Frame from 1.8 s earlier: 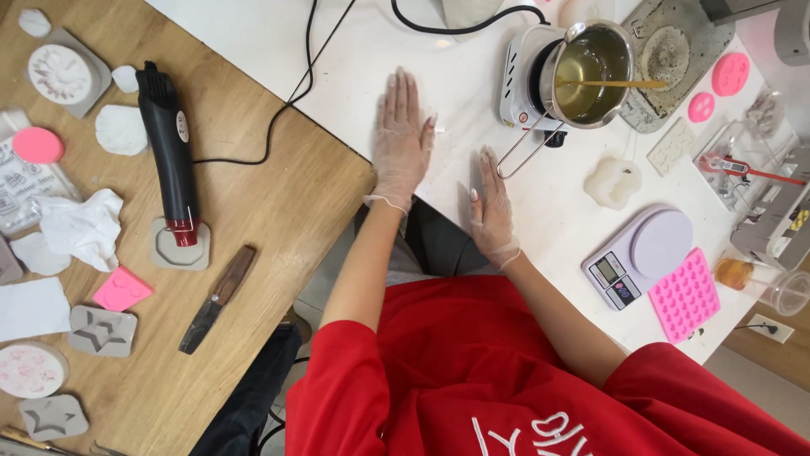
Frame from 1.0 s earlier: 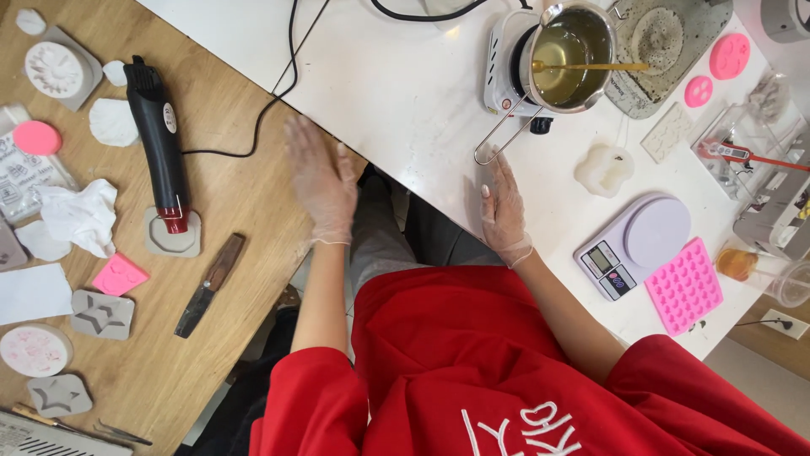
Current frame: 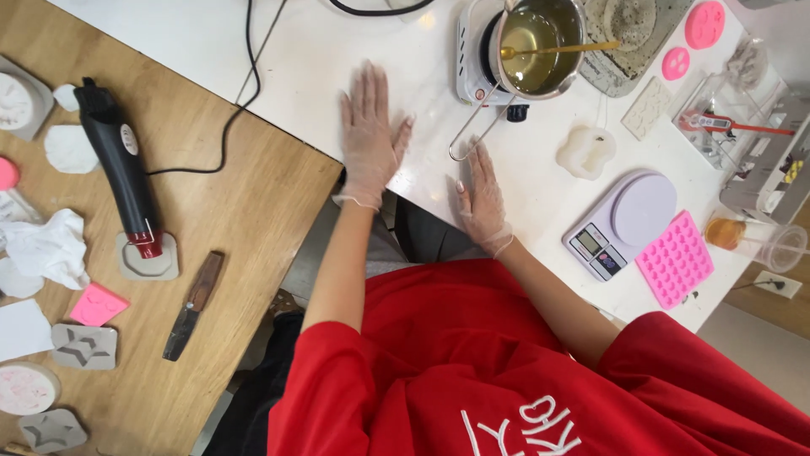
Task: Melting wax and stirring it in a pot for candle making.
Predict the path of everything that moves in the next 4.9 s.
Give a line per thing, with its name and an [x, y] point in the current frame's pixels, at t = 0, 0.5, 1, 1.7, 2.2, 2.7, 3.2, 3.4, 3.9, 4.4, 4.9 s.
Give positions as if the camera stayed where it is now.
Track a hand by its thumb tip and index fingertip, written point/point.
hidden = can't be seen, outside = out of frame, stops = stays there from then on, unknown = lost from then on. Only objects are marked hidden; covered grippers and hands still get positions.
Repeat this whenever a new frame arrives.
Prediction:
left hand: [410, 118]/[381, 72] [447, 184]/[448, 140] [340, 208]/[369, 202] [382, 204]/[404, 209] [388, 218]/[402, 210] [383, 213]/[395, 204] [382, 198]/[389, 194] [382, 198]/[399, 202] [385, 197]/[387, 202] [380, 202]/[397, 208] [382, 195]/[396, 209]
right hand: [460, 187]/[472, 149] [469, 182]/[473, 146] [422, 161]/[427, 118] [400, 196]/[388, 161] [390, 218]/[375, 186] [395, 212]/[379, 190] [391, 231]/[369, 204] [412, 209]/[396, 186] [391, 234]/[365, 206] [433, 227]/[420, 208] [441, 229]/[425, 214]

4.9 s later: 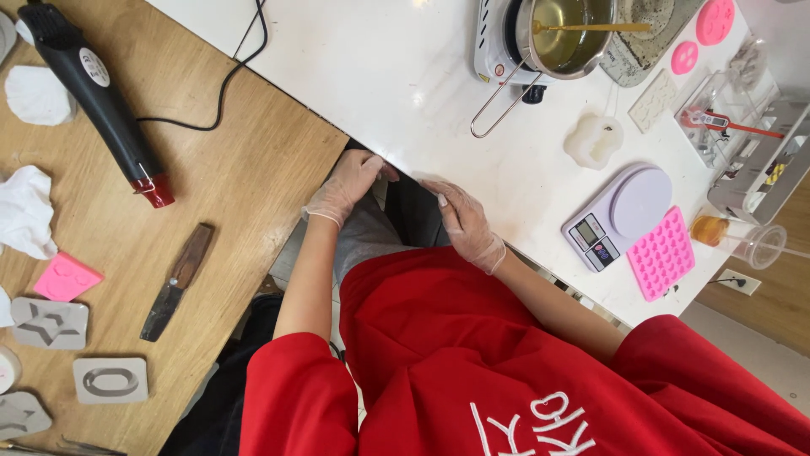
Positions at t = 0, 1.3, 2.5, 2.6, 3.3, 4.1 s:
left hand: [380, 160]/[394, 176] outside outside outside outside outside
right hand: [442, 197]/[426, 181] [472, 179]/[459, 162] [516, 17]/outside outside [496, 21]/outside [520, 8]/outside

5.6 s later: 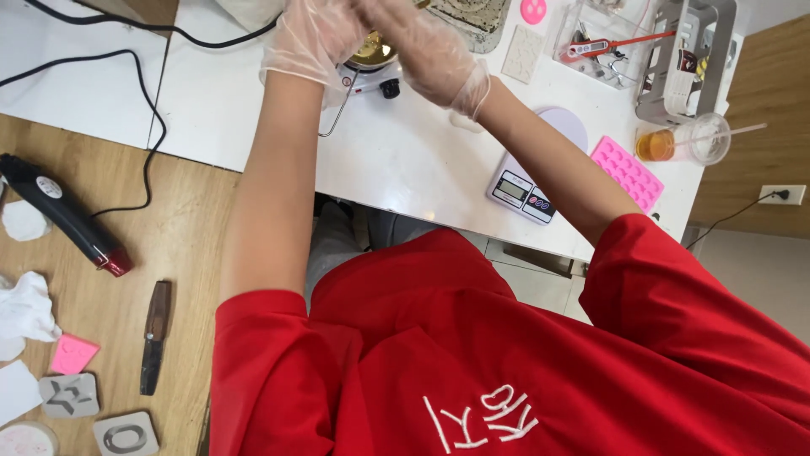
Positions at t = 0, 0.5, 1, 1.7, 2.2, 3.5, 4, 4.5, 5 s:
steel melting pot with wire handle: [370, 46] [370, 46] [370, 46] [370, 46] [370, 46] [377, 36] [374, 49] [348, 91] [339, 121]
white electric hot plate: [368, 76] [368, 76] [368, 76] [368, 76] [368, 76] [372, 76] [371, 91] [344, 134] [332, 169]
right hand: [412, 31]/outside [485, 93]/[465, 83] [428, 165]/[421, 139] [462, 142]/[449, 129] [428, 168]/[421, 140] [421, 79]/[419, 66] [412, 84]/[409, 81] [393, 124]/[390, 120] [409, 111]/[400, 108]

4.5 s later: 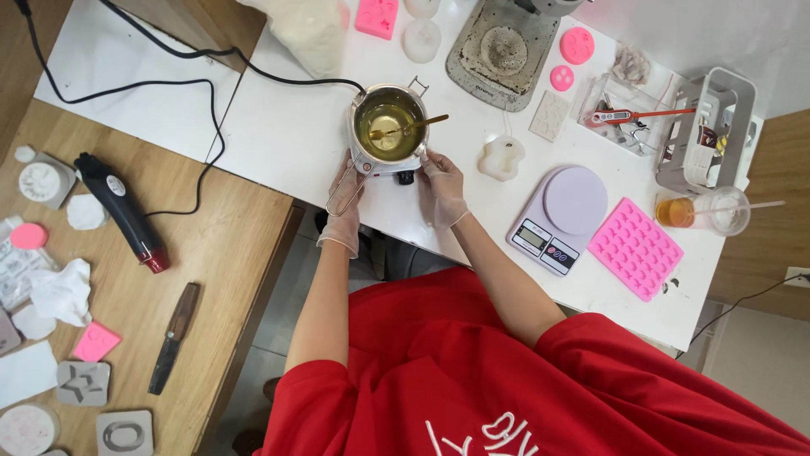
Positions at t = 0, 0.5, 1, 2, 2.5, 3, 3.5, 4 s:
steel melting pot with wire handle: [390, 124] [380, 146] stops
white electric hot plate: [383, 157] [372, 182] stops
left hand: [353, 165]/[349, 152] [309, 207]/[323, 196] [348, 226]/[310, 193] [342, 227]/[320, 199] [345, 229]/[324, 199] stops
right hand: [424, 158]/[421, 154] [443, 143]/[435, 142] [416, 123]/[428, 111] [408, 117]/[396, 125] [409, 110]/[399, 128] stops

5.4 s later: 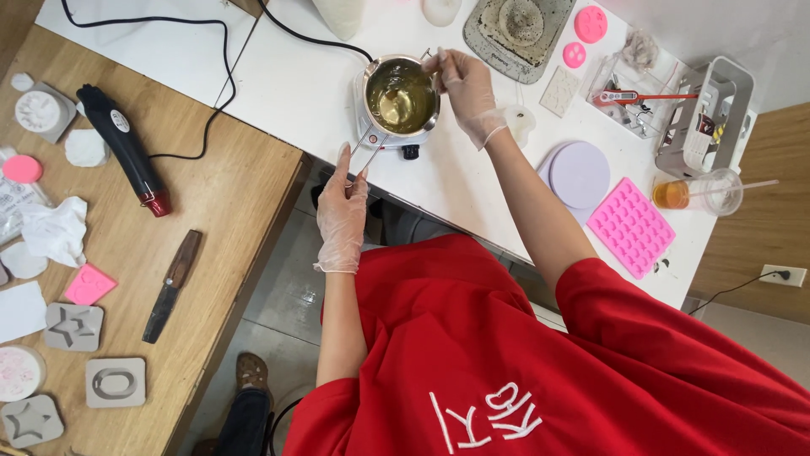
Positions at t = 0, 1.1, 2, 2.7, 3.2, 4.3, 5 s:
right hand: [439, 53]/[426, 75] [439, 53]/[427, 75] [438, 53]/[426, 76] [439, 56]/[428, 74] [434, 51]/[423, 74] [454, 40]/[440, 65] [438, 61]/[426, 80]

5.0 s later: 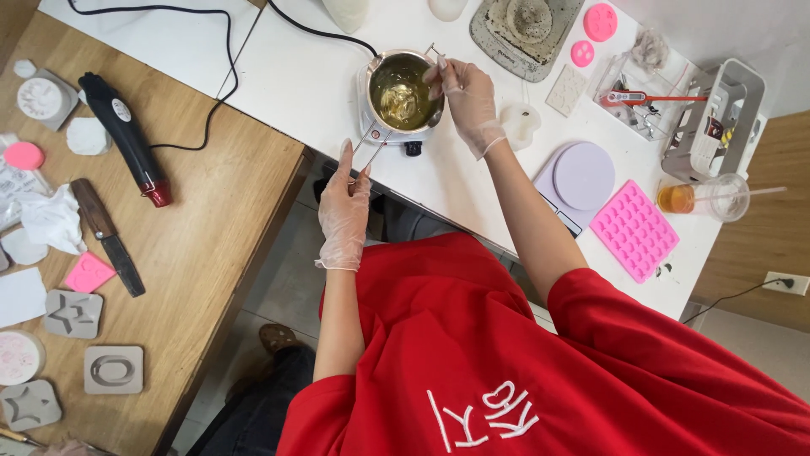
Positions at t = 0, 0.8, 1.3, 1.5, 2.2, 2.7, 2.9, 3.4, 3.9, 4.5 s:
steel melting pot with wire handle: [405, 92] [406, 97] [405, 97] [405, 97] [405, 105] [366, 96] [337, 87] [283, 69] [269, 60] [269, 60]
white electric hot plate: [395, 130] [395, 130] [395, 130] [395, 130] [394, 136] [356, 127] [330, 123] [287, 109] [278, 104] [278, 104]
gold stirring spoon: [421, 82] [427, 91] [420, 96] [416, 99] [294, 62] stops
black heat gun with red nozzle: [125, 138] [125, 138] [125, 138] [125, 138] hidden hidden hidden hidden [111, 141] outside
left hand: [370, 172]/[348, 141] [356, 175]/[319, 151] [299, 192]/[307, 180] [311, 186]/[324, 178] [350, 141]/[360, 130] [318, 135]/[321, 122] [290, 126]/[295, 117] [247, 115]/[252, 106] [152, 164]/[89, 173] [57, 178]/[12, 174]
right hand: [444, 57]/[431, 76] [448, 50]/[435, 73] [443, 70]/[435, 72] [444, 72]/[439, 67] [438, 115]/[428, 118] [400, 102]/[390, 108] [373, 92]/[364, 98] [335, 75]/[324, 77] [439, 125]/[436, 107] [497, 154]/[488, 139]

